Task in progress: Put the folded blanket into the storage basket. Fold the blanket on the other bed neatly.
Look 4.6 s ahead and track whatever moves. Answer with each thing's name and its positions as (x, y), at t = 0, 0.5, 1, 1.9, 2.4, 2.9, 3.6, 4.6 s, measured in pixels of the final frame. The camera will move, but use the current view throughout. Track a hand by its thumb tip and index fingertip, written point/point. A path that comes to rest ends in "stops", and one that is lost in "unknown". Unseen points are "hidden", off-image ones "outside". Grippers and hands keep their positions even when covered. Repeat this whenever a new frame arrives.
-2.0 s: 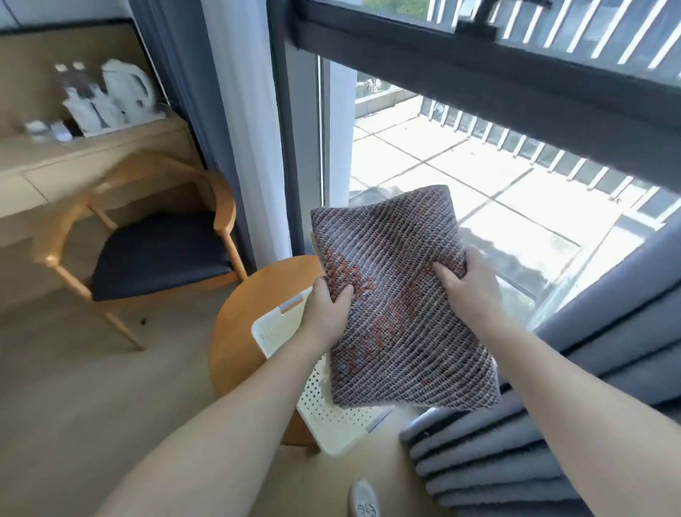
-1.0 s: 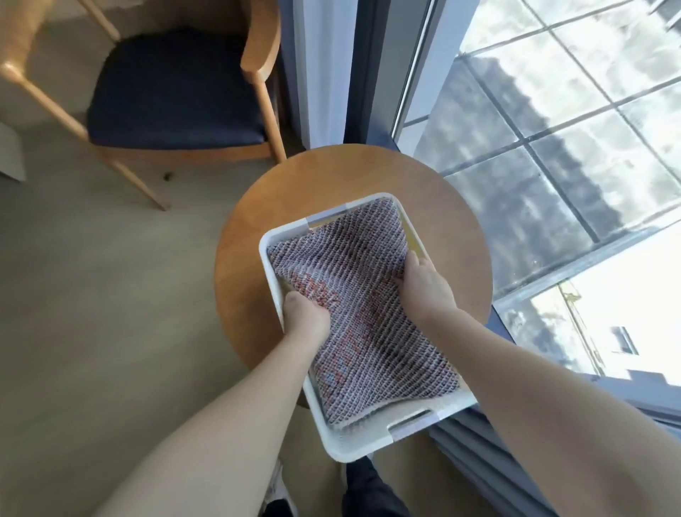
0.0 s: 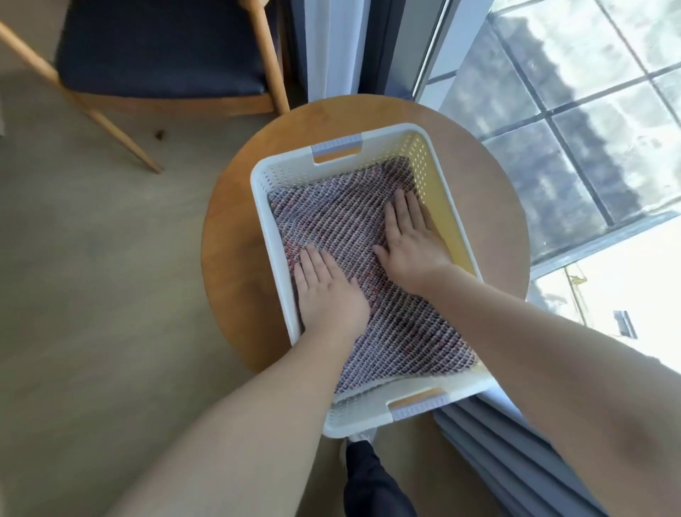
left hand: (350, 271)/(317, 244) (363, 296)/(326, 270) outside unknown
right hand: (373, 241)/(390, 198) (392, 304)/(405, 257) outside/(22, 121) unknown

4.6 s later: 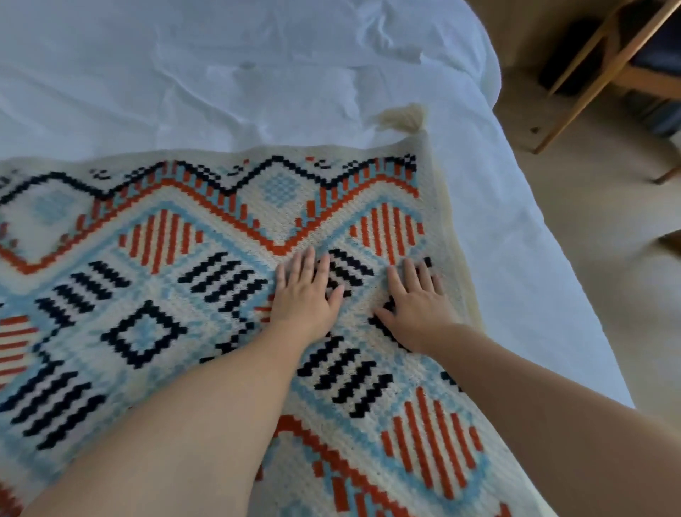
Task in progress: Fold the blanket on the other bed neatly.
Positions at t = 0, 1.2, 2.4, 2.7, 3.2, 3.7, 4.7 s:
patterned knit blanket with tassels: (186, 325) (223, 295) (195, 476) outside outside outside outside
left hand: (340, 281)/(322, 248) (332, 289)/(317, 257) (304, 502)/(302, 486) outside outside unknown
right hand: (373, 302)/(390, 259) (438, 166)/(436, 173) (583, 453)/(546, 440) outside outside outside outside

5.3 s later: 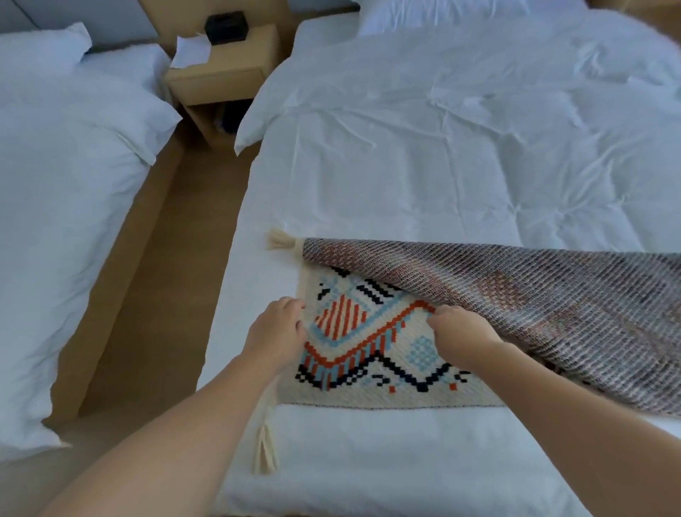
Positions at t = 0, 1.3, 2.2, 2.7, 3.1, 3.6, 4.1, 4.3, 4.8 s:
patterned knit blanket with tassels: (495, 314) (442, 311) (417, 307) (413, 312) (401, 311) (397, 316) (407, 313) (417, 318) (439, 333)
left hand: (300, 318)/(303, 300) (350, 256)/(361, 230) (323, 214)/(325, 209) (303, 257)/(307, 243) (305, 262)/(293, 248) (294, 271)/(280, 277) (281, 306)/(269, 316) (278, 350)/(283, 351) (275, 407)/(282, 385)
right hand: (448, 331)/(436, 331) (419, 274)/(406, 260) (374, 254)/(373, 240) (370, 260)/(368, 245) (326, 283)/(322, 257) (304, 285)/(315, 273) (411, 309)/(406, 292) (438, 333)/(432, 323) (430, 395)/(417, 369)

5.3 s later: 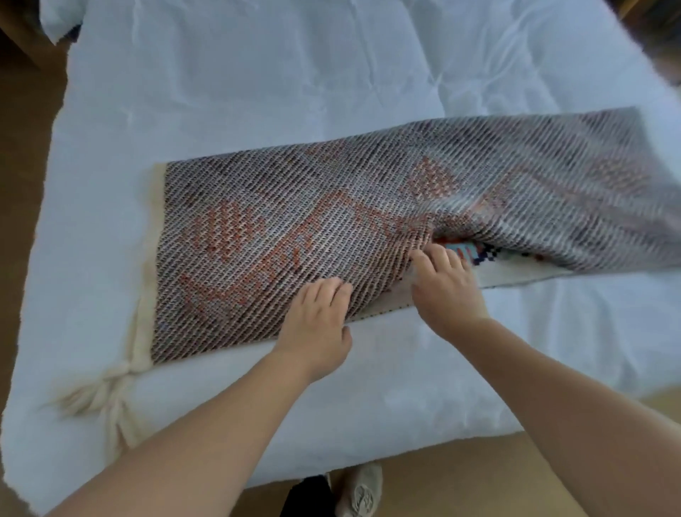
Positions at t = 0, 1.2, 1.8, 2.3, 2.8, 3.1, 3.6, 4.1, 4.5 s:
patterned knit blanket with tassels: (410, 224) (441, 215) (438, 217) (438, 217) (476, 212) (470, 214) (459, 225) (509, 200) (572, 160)
left hand: (347, 319)/(347, 277) (398, 297)/(404, 261) (472, 301)/(469, 249) (575, 285)/(549, 241) (673, 243)/(647, 215) outside/(663, 208) outside/(665, 207) outside outside
right hand: (425, 290)/(420, 261) (528, 279)/(516, 245) (563, 272)/(556, 245) (672, 231)/(680, 228) outside (672, 168)/(668, 162) (626, 118)/(621, 120) outside outside

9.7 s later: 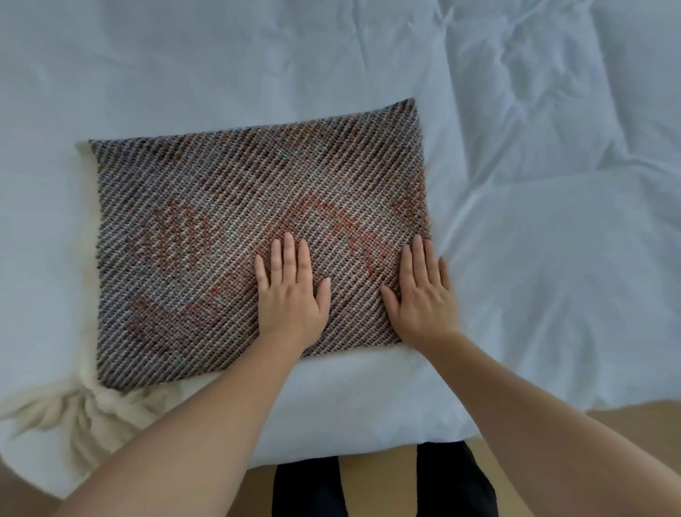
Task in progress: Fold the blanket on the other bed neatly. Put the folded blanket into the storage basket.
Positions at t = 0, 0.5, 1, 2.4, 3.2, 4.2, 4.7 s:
patterned knit blanket with tassels: (261, 245) (273, 241) (199, 262) (165, 265) (165, 265) (150, 271) hidden
left hand: (325, 276)/(296, 238) (351, 313)/(322, 275) (277, 310)/(229, 264) (117, 194)/(102, 156) (138, 234)/(107, 199) (86, 253)/(77, 249) unknown
right hand: (383, 285)/(410, 248) (393, 166)/(398, 172) (227, 182)/(234, 188) (138, 175)/(154, 129) (174, 241)/(216, 201) (195, 237)/(221, 236) unknown

